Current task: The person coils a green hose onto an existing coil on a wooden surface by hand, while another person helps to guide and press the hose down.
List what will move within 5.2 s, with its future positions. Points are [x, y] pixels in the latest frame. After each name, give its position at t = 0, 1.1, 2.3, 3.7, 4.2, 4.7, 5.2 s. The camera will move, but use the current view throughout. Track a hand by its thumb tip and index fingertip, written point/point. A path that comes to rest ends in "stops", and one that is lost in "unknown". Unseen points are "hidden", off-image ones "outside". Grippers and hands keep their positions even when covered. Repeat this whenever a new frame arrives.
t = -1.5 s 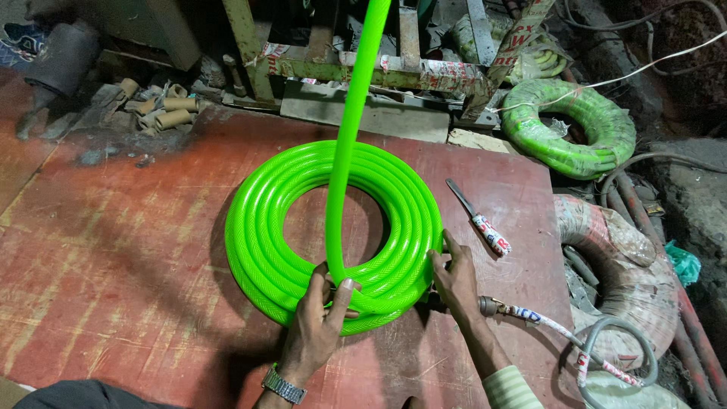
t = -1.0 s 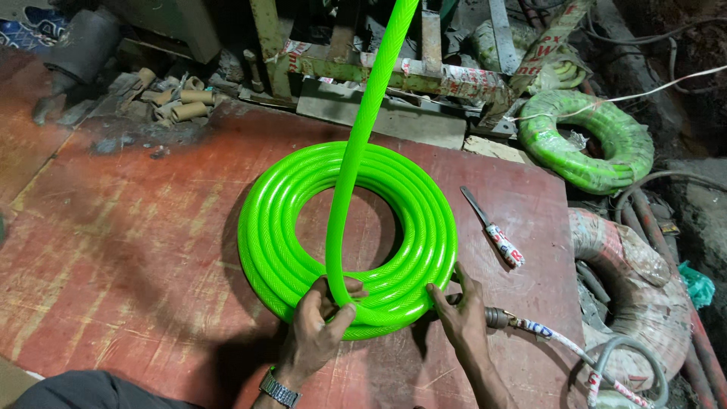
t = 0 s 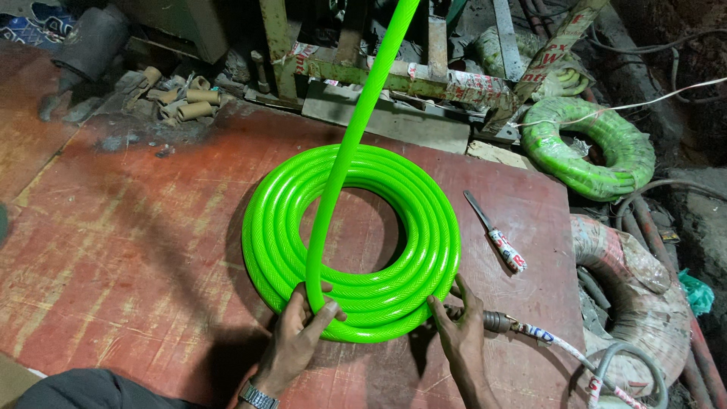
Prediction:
left hand: [333, 305]/[330, 289] [283, 277]/[289, 273] [246, 219]/[250, 214] [249, 210]/[244, 187] [248, 207]/[252, 178] [249, 206]/[254, 181] [252, 203]/[255, 181]
right hand: [433, 298]/[458, 274] [394, 339]/[381, 324] [341, 353]/[335, 324] [302, 335]/[291, 313] [295, 324]/[286, 309] [293, 323]/[292, 318] [300, 280]/[302, 267]

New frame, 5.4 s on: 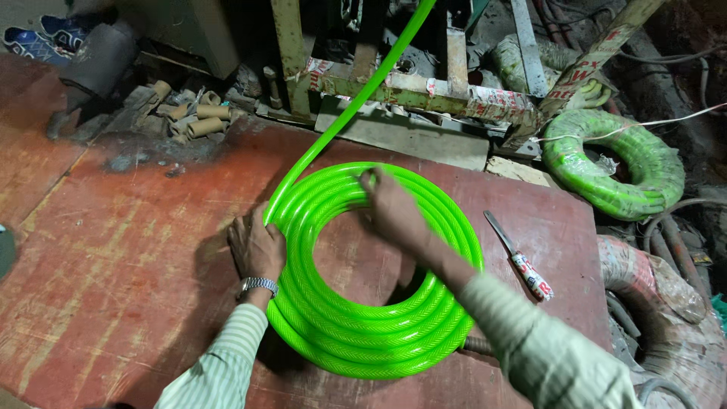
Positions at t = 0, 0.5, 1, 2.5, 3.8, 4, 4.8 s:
bright green braided hose: [354, 189] [366, 188] [363, 186] [377, 190] [372, 190] stops
left hand: [265, 227]/[266, 201] [270, 229]/[263, 205] [274, 229]/[265, 204] [265, 223]/[272, 200] [265, 223]/[272, 199] [264, 221]/[272, 199] [282, 177]/[287, 161]
right hand: [356, 212]/[357, 184] outside outside [525, 137]/[532, 125] [508, 217]/[503, 205] [482, 225]/[488, 218] [476, 248]/[477, 236]

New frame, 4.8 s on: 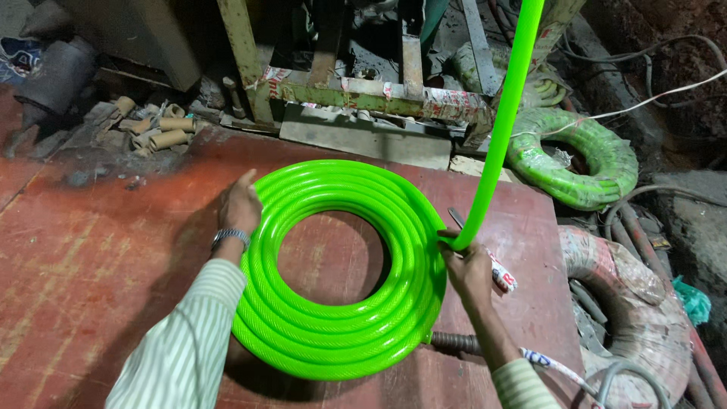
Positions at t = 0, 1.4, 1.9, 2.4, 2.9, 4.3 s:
left hand: [249, 187]/[254, 170] [227, 233]/[234, 205] [226, 236]/[243, 205] [227, 235]/[244, 205] [230, 233]/[243, 204] [267, 263]/[301, 233]
right hand: [439, 244]/[439, 232] [430, 248]/[441, 238] [471, 191]/[483, 175] [455, 221]/[461, 210] [429, 257]/[441, 236] [410, 315]/[427, 283]

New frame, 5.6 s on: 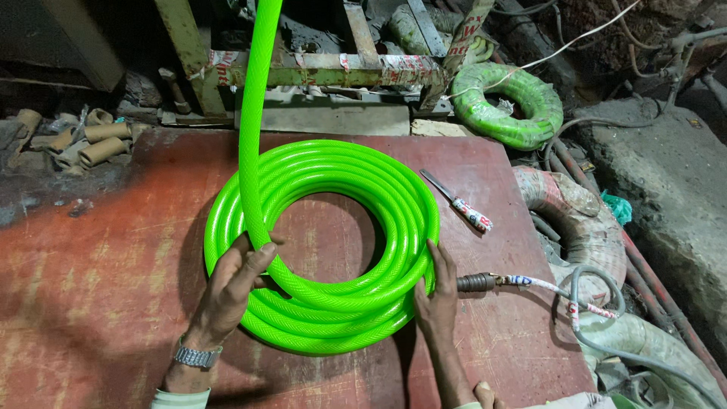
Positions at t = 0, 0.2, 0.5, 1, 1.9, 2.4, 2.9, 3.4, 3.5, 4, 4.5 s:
left hand: [269, 249]/[284, 248] [272, 256]/[283, 244] [283, 268]/[294, 257] [275, 265]/[277, 245] [256, 264]/[255, 276] [231, 243]/[236, 244] [224, 258]/[205, 237] [225, 259]/[200, 229] [227, 257]/[200, 228] [208, 246]/[199, 228] [213, 245]/[207, 229]
right hand: [425, 280]/[433, 242] [444, 262]/[436, 241] [431, 261]/[452, 236] [432, 263]/[449, 240] [425, 267]/[449, 243] [425, 267]/[448, 244] [426, 265]/[450, 244] [432, 258]/[451, 241] [434, 258]/[457, 241] [285, 342]/[290, 322] [284, 355]/[276, 336]

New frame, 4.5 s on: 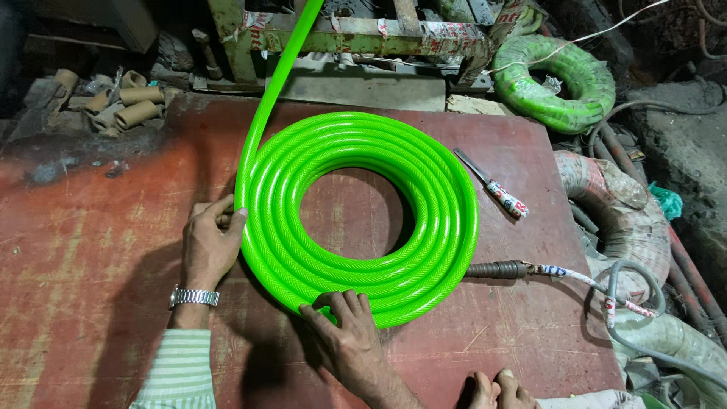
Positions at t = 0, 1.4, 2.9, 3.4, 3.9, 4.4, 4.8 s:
bright green braided hose: [356, 145] [341, 142] [338, 136] [336, 137] [339, 136] stops
left hand: [241, 213]/[235, 196] [241, 198]/[237, 183] [234, 199]/[244, 171] stops
right hand: [310, 325]/[303, 307] [342, 98]/[349, 86] [538, 25]/[544, 21] [511, 73]/[519, 66] [470, 103]/[481, 94] [460, 123]/[472, 111] [451, 131]/[461, 121]

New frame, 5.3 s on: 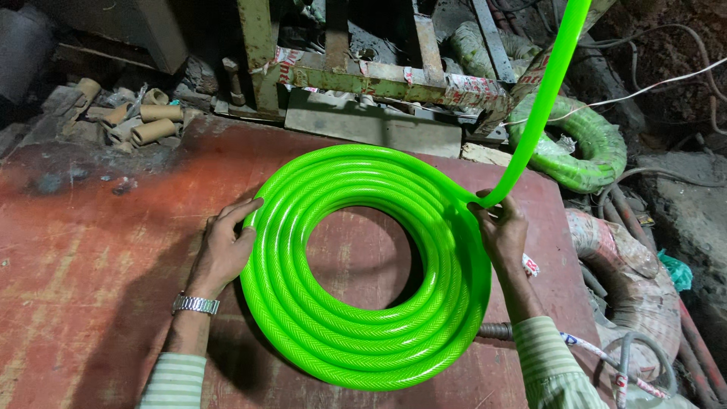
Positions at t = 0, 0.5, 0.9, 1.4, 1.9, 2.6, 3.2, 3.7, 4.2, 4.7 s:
bright green braided hose: [363, 181] [363, 181] [364, 179] [366, 180] [413, 189] [386, 179] [377, 183] [378, 186] [374, 189] [373, 190]
left hand: [251, 229]/[264, 201] [250, 229]/[264, 202] [252, 226]/[264, 204] [294, 226]/[303, 204] [433, 174]/[404, 141] [395, 190]/[386, 177] [371, 228]/[365, 205] [392, 276]/[390, 266] [361, 273]/[371, 268] [361, 279]/[363, 270]
right hand: [469, 205]/[482, 193] [470, 215]/[479, 203] [470, 225]/[474, 208] [467, 236]/[462, 217] [468, 241]/[456, 220] [470, 250]/[464, 218] [451, 240]/[463, 235] [461, 244]/[485, 226] [473, 243]/[489, 207] [479, 242]/[493, 209]

